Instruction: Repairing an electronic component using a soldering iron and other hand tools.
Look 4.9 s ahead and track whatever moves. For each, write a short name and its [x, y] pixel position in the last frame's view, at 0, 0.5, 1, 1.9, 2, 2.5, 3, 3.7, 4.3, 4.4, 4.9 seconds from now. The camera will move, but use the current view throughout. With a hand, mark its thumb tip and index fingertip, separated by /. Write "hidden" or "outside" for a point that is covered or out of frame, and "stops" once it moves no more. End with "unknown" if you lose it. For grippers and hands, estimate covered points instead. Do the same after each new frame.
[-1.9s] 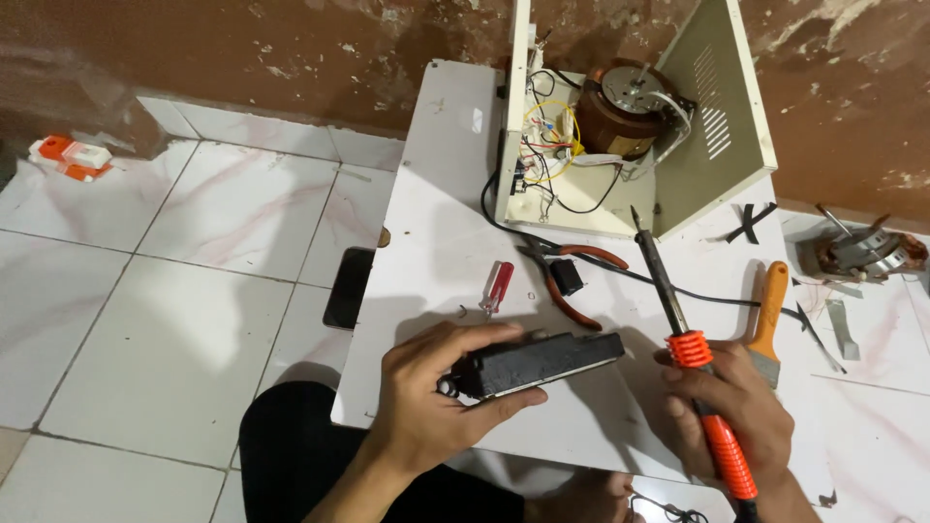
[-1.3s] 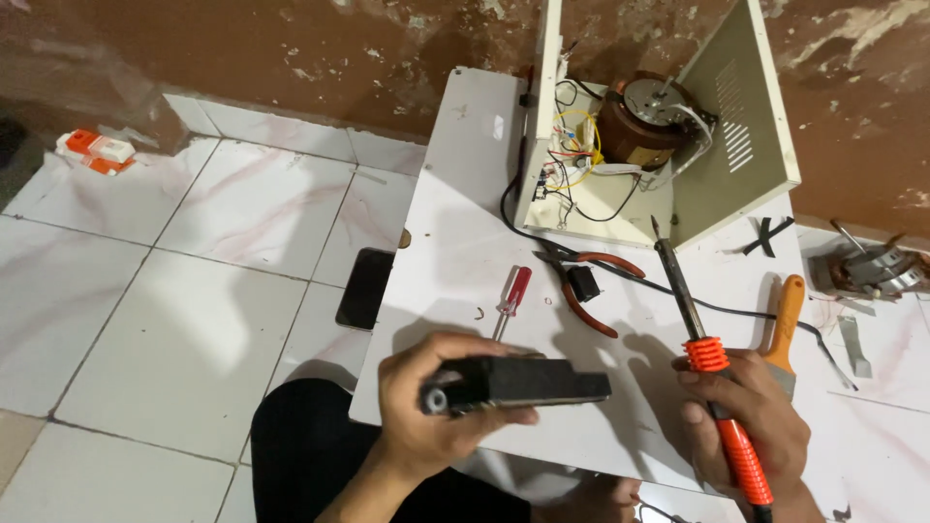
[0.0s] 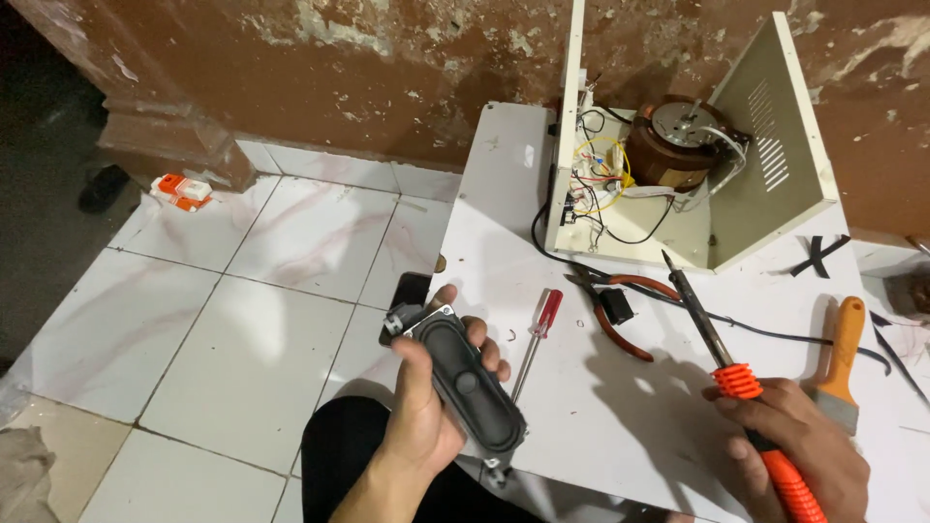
black rectangular speaker: [465, 384] [519, 365] [539, 368] [556, 375] [558, 375] [572, 390] [572, 382] [584, 361] [606, 367] stops
left hand: [398, 347]/[452, 298] [497, 348]/[474, 295] [565, 400]/[472, 295] [534, 367]/[510, 312] [542, 371]/[516, 318] [532, 352]/[524, 338] [530, 357]/[527, 334] [575, 411]/[538, 345] [600, 428]/[555, 365] [598, 423]/[555, 363] [590, 408]/[556, 356]
right hand: [730, 440]/[724, 405] [731, 441]/[727, 406] [731, 442]/[725, 404] [727, 439]/[714, 402] [728, 440]/[714, 402] [725, 433]/[712, 402] [715, 427]/[708, 403] [715, 422]/[710, 402] [733, 455]/[721, 411] [714, 435]/[715, 413] [743, 426]/[734, 416]

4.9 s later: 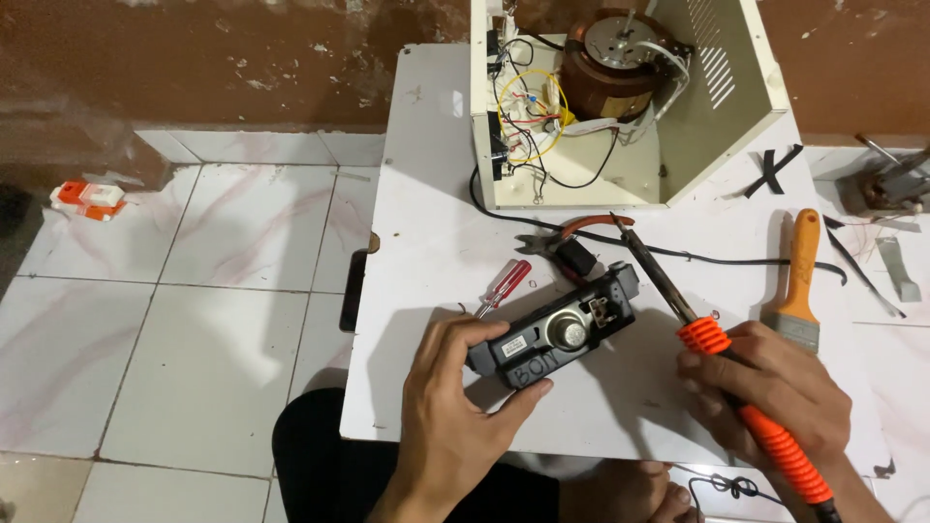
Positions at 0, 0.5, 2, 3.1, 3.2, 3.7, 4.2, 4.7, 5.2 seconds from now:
black rectangular speaker: [558, 331] [467, 338] [567, 303] [551, 300] stops
orange-handled soldering iron: [703, 338] [705, 337] [647, 432] [669, 476] [682, 496] [687, 509] [680, 503] [671, 494] [678, 502]
left hand: [545, 379]/[501, 330] [417, 345]/[387, 263] [651, 286]/[641, 273] [621, 259]/[593, 250] stops
right hand: [702, 374]/[693, 364] [701, 375]/[694, 363] [672, 468]/[673, 464] [730, 454]/[737, 458] [719, 473]/[692, 470] [730, 484]/[698, 476] [710, 491]/[689, 488] [687, 503]/[687, 498] [701, 503]/[689, 490]

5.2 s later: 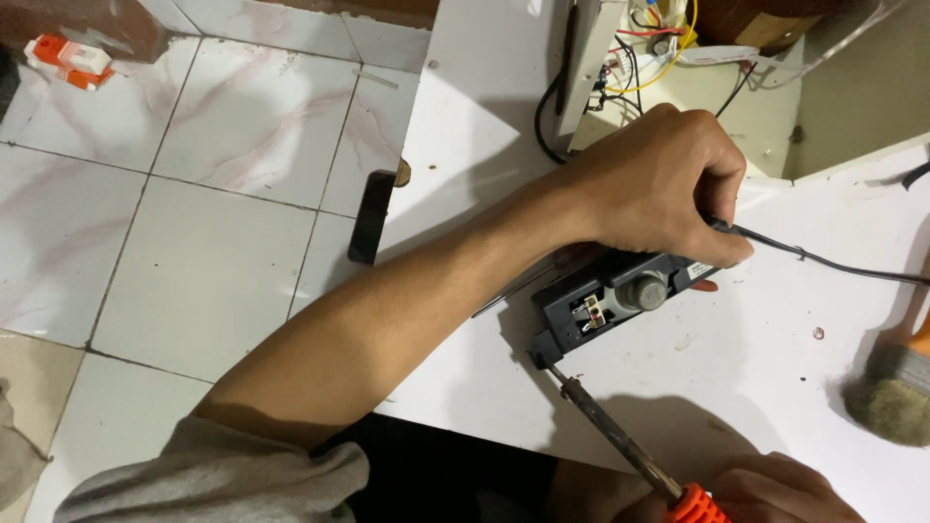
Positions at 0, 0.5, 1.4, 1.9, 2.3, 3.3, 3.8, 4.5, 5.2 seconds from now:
right hand: [723, 515]/[711, 498] [736, 502]/[712, 491] [761, 475]/[716, 482] [742, 497]/[717, 494] [749, 487]/[713, 492] [757, 485]/[721, 490] [882, 492]/[858, 489] [811, 505]/[796, 497] [757, 497]/[734, 495]

